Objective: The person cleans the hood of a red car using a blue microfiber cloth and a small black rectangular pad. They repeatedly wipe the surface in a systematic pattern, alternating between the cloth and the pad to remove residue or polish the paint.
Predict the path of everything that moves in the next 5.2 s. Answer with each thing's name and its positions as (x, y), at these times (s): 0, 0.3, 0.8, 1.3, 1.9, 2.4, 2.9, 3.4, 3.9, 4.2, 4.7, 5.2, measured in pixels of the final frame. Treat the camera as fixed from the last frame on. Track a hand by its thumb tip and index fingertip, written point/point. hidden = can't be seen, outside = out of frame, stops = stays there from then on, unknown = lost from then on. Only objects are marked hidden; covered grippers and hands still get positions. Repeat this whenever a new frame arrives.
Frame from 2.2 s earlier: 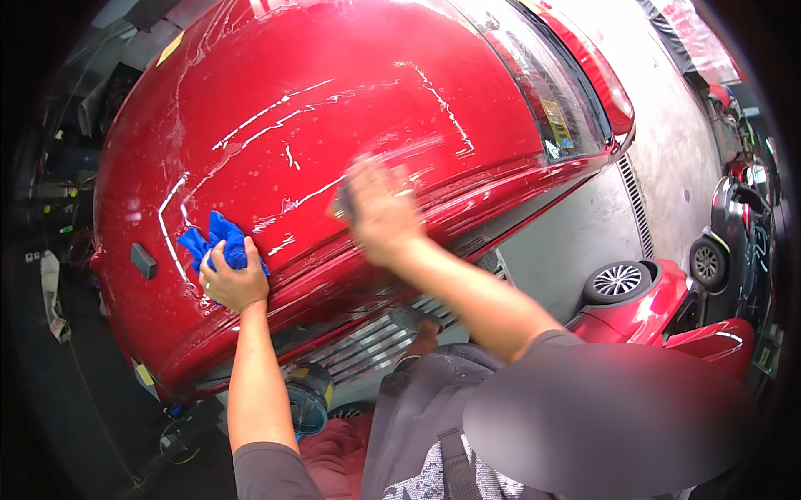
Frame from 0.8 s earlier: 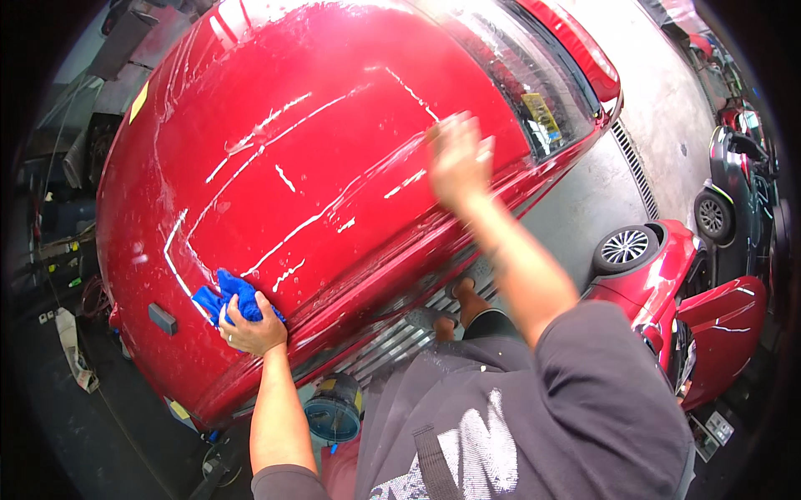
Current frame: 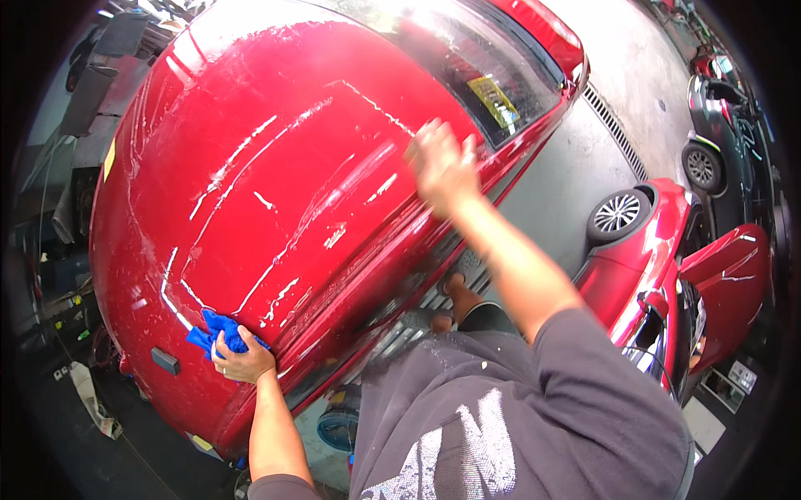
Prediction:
blue microfiber cloth: (220, 335) (221, 335) (221, 334) (219, 341) (221, 342) (222, 336) (223, 331) (226, 330) (207, 361) stops
black rectangular sanding pad: (421, 152) (377, 219) (452, 141) (427, 119) (457, 145) (293, 247) (279, 265) (328, 211) (336, 211) (259, 330) (252, 361) (259, 368)
left hand: (237, 327)/(219, 334) (237, 329)/(220, 336) (235, 327)/(218, 334) (234, 334)/(217, 340) (240, 337)/(221, 343) (237, 330)/(219, 336) (242, 324)/(224, 330) (248, 313)/(234, 326) (221, 347)/(211, 358) (223, 351)/(212, 360) (221, 347)/(209, 356) (221, 345)/(208, 354)
right hand: (413, 162)/(423, 127) (379, 228)/(381, 189) (442, 144)/(463, 121) (421, 124)/(434, 97) (447, 154)/(460, 127) (306, 249)/(292, 217) (292, 265)/(276, 231) (321, 220)/(316, 187) (328, 219)/(336, 184) (264, 338)/(247, 311) (260, 369)/(238, 350) (272, 370)/(245, 350)

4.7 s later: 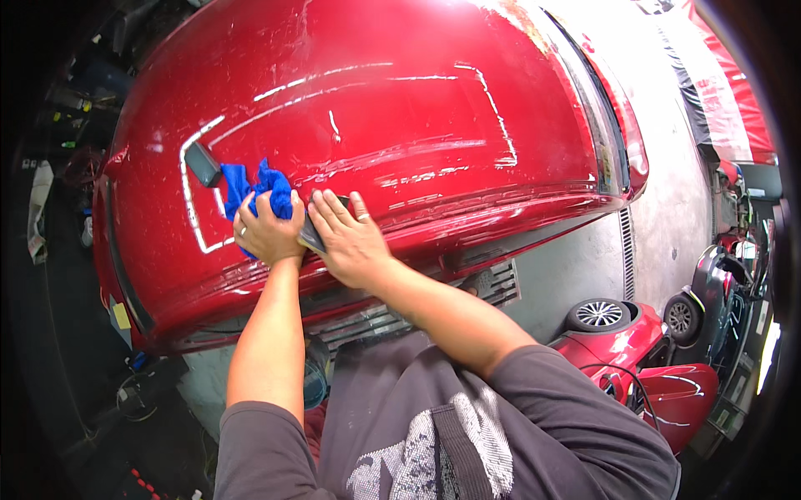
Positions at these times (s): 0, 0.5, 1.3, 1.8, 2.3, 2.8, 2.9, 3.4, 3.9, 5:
blue microfiber cloth: (259, 195) (258, 194) (262, 192) (258, 197) (250, 199) (334, 168) (403, 139) (514, 76) (423, 125) (425, 137)
black rectangular sanding pad: (319, 227) (322, 240) (495, 199) (487, 183) (380, 209) (556, 177) (575, 187) (623, 218) (573, 144) (547, 69)
left hand: (290, 193)/(266, 195) (290, 191)/(266, 192) (293, 189)/(268, 190) (285, 194)/(262, 195) (272, 196)/(244, 180) (367, 167)/(340, 170) (431, 148)/(412, 145) (527, 90)/(513, 76) (441, 146)/(400, 123) (444, 164)/(414, 139)
right hand: (323, 242)/(311, 207) (334, 251)/(324, 211) (488, 203)/(493, 172) (479, 188)/(488, 162) (385, 220)/(383, 180) (563, 179)/(555, 167) (579, 187)/(572, 177) (623, 224)/(625, 227) (572, 164)/(571, 141) (544, 84)/(541, 69)

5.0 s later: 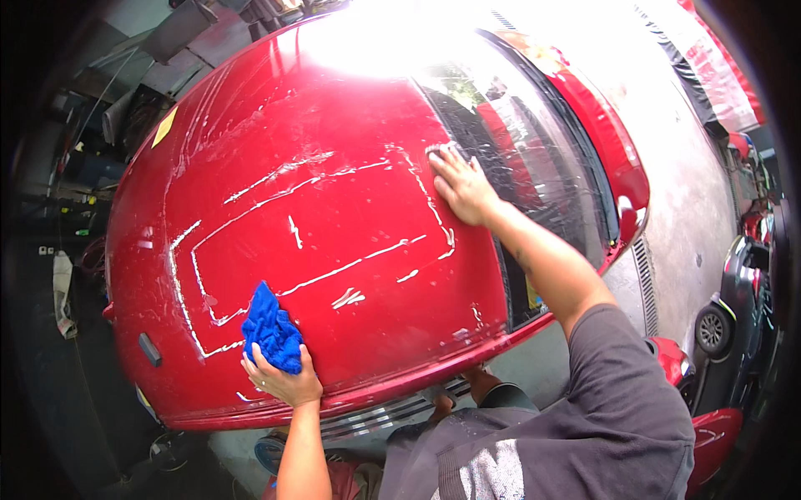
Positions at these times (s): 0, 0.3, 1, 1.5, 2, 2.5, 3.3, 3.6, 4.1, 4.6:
black rectangular sanding pad: (441, 155) (403, 90) (478, 255) (397, 81) (441, 204) (380, 85) (416, 129) (397, 86) (415, 189) (416, 215)
left hand: (298, 347)/(252, 344) (303, 358)/(253, 353) (293, 353)/(249, 350) (306, 359)/(254, 355) (298, 355)/(249, 353) (311, 359)/(258, 353) (308, 360)/(256, 357) (307, 358)/(256, 352) (308, 356)/(256, 353) (300, 353)/(250, 351)
right hand: (436, 182)/(434, 157) (395, 104)/(393, 87) (473, 291)/(472, 255) (390, 88)/(390, 76) (434, 228)/(435, 186) (371, 100)/(383, 81) (404, 152)/(412, 118) (379, 101)/(394, 83) (407, 220)/(408, 172) (403, 245)/(408, 196)

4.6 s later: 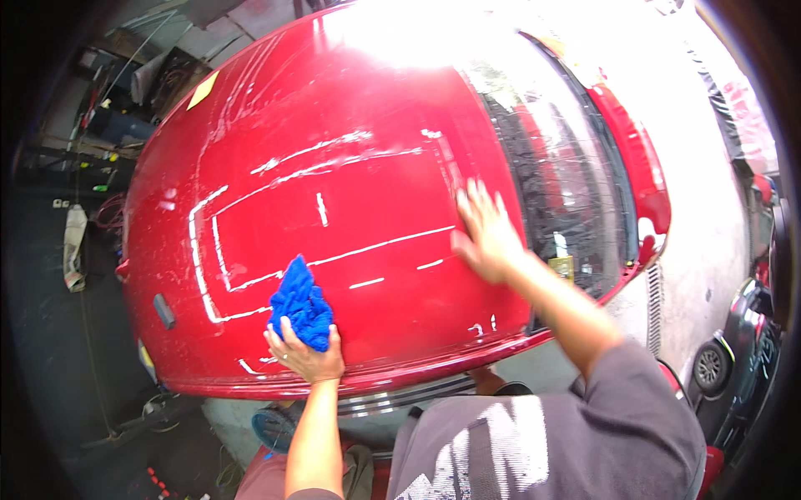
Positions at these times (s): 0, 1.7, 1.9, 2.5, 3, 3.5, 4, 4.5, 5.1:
blue microfiber cloth: (300, 306) (303, 295) (304, 291) (390, 273) (397, 220) (391, 209) (383, 216) stops
black rectangular sanding pad: (468, 210) (497, 294) (502, 301) (513, 316) (496, 265) (456, 116) (450, 123) (478, 202) (475, 213)
left hand: (330, 327)/(280, 319) (332, 313)/(290, 305) (347, 297)/(307, 266) (413, 270)/(397, 269) (430, 220)/(412, 214) (425, 205)/(405, 207) (425, 210)/(406, 213) stops
right hand: (451, 237)/(463, 191) (496, 326)/(489, 303) (505, 333)/(496, 310) (484, 350)/(497, 312) (466, 307)/(474, 264) (442, 130)/(444, 105) (448, 145)/(441, 118) (481, 250)/(463, 215) (481, 259)/(458, 224)

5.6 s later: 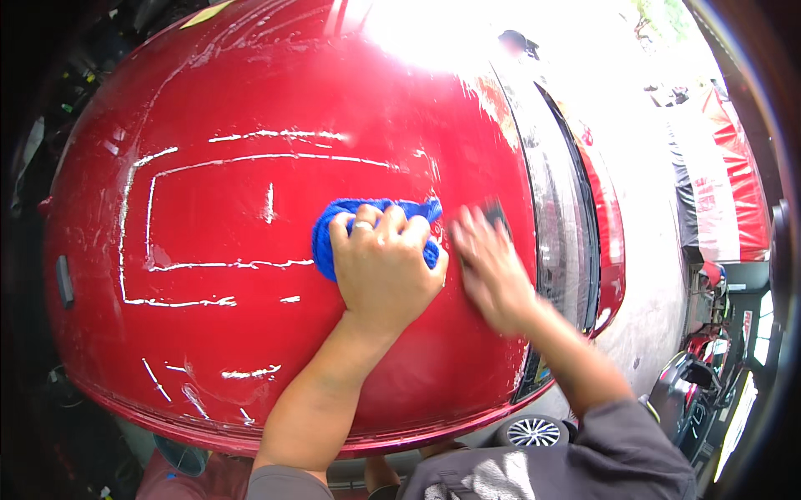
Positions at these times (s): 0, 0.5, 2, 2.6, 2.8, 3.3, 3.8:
black rectangular sanding pad: (483, 225) (458, 109) (514, 293) (506, 297) (500, 290) (489, 349) (468, 137)
left hand: (431, 242)/(415, 235) (436, 242)/(417, 238) (447, 238)/(425, 232) (435, 239)/(412, 236) stops
right hand: (467, 278)/(457, 228) (446, 111)/(446, 92) (485, 349)/(496, 294) (467, 351)/(484, 293) (469, 346)/(477, 292) (453, 417)/(460, 365) (444, 153)/(444, 120)

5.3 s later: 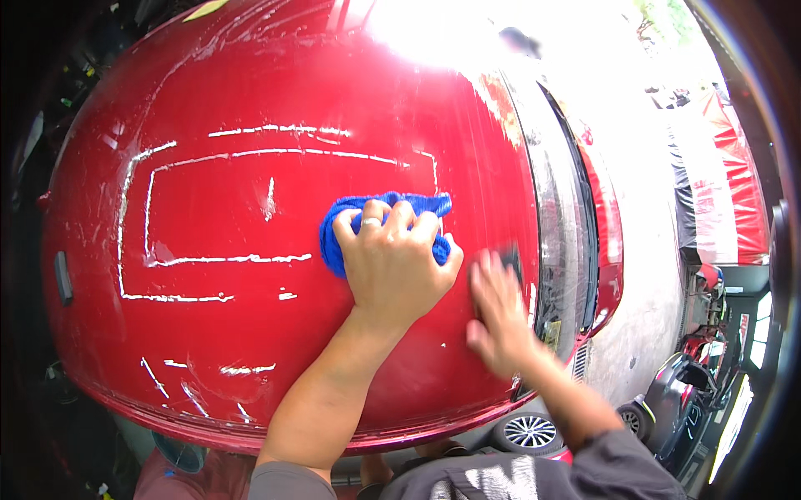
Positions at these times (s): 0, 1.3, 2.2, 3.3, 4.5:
blue microfiber cloth: (383, 229) (383, 231) (460, 338) (245, 315) (243, 330)
black rectangular sanding pad: (501, 270) hidden (503, 374) (463, 340) (474, 278)
left hand: (444, 236)/(425, 229) (439, 225)/(414, 215) (499, 363)/(490, 346) (282, 335)/(229, 309) (288, 365)/(240, 336)
right hand: (463, 329)/(477, 269) (458, 183)/(476, 139) (490, 391)/(492, 383) (401, 358)/(436, 329) (418, 327)/(449, 270)

